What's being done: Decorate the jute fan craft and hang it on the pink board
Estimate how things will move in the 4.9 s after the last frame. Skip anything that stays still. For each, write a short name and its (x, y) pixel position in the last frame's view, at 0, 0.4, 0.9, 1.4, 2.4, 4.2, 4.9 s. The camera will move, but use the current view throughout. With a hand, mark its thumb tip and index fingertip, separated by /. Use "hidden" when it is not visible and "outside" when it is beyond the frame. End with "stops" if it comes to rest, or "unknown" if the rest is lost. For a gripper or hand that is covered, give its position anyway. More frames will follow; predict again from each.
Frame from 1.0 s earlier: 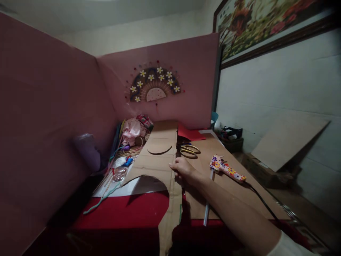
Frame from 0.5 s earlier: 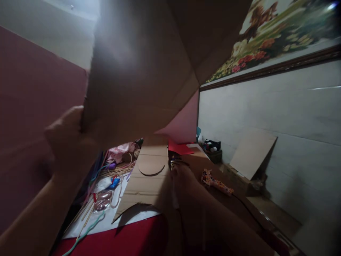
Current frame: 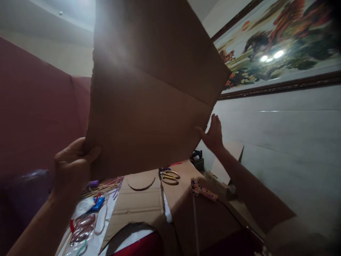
large folded cardboard sheet: (152, 96) (150, 104) (156, 131) (154, 121) (146, 117) hidden (176, 137)
left hand: (102, 149)/(97, 138) (102, 149)/(95, 142) (108, 136)/(107, 132) (106, 141)/(103, 133) (138, 141)/(137, 138) (123, 175)/(119, 174) (123, 182)/(118, 181)
right hand: (197, 126)/(210, 115) (211, 105)/(217, 97) (210, 104)/(208, 107) (208, 107)/(204, 111) (193, 130)/(192, 133) unknown

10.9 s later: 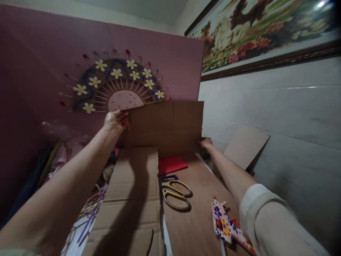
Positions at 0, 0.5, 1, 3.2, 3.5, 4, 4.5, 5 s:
long cardboard piece with curved cutouts: (131, 210) (131, 210) (131, 210) (80, 240) (67, 226) stops
left hand: (120, 110)/(124, 111) (119, 118)/(121, 120) (105, 167)/(108, 154) (23, 176)/(10, 169) (61, 169)/(67, 158) (105, 165)/(109, 167) (107, 160)/(112, 158) (107, 162)/(109, 161)
right hand: (197, 140)/(198, 141) (203, 143)/(205, 146) (207, 153)/(208, 155) (142, 193)/(146, 190) (138, 180)/(141, 176) (133, 169)/(135, 167) (110, 153)/(108, 152) (110, 151)/(113, 152)

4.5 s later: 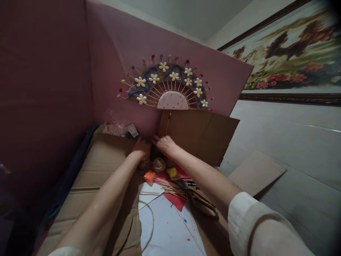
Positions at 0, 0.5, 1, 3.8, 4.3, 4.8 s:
large folded cardboard sheet: (197, 137) (198, 136) (199, 135) (192, 135) (196, 144) (201, 156)
right hand: (158, 143)/(154, 142) (156, 141)/(156, 143) (153, 139)/(154, 141) (234, 142)/(236, 140) (244, 152)/(241, 149) (282, 162)/(260, 158)

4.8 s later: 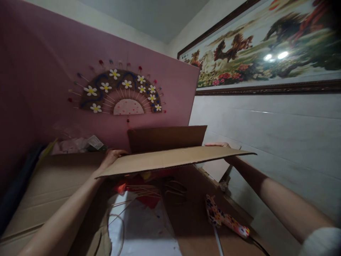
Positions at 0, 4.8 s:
large folded cardboard sheet: (170, 154) outside
left hand: (124, 159)/(129, 157) (167, 246)/(159, 240)

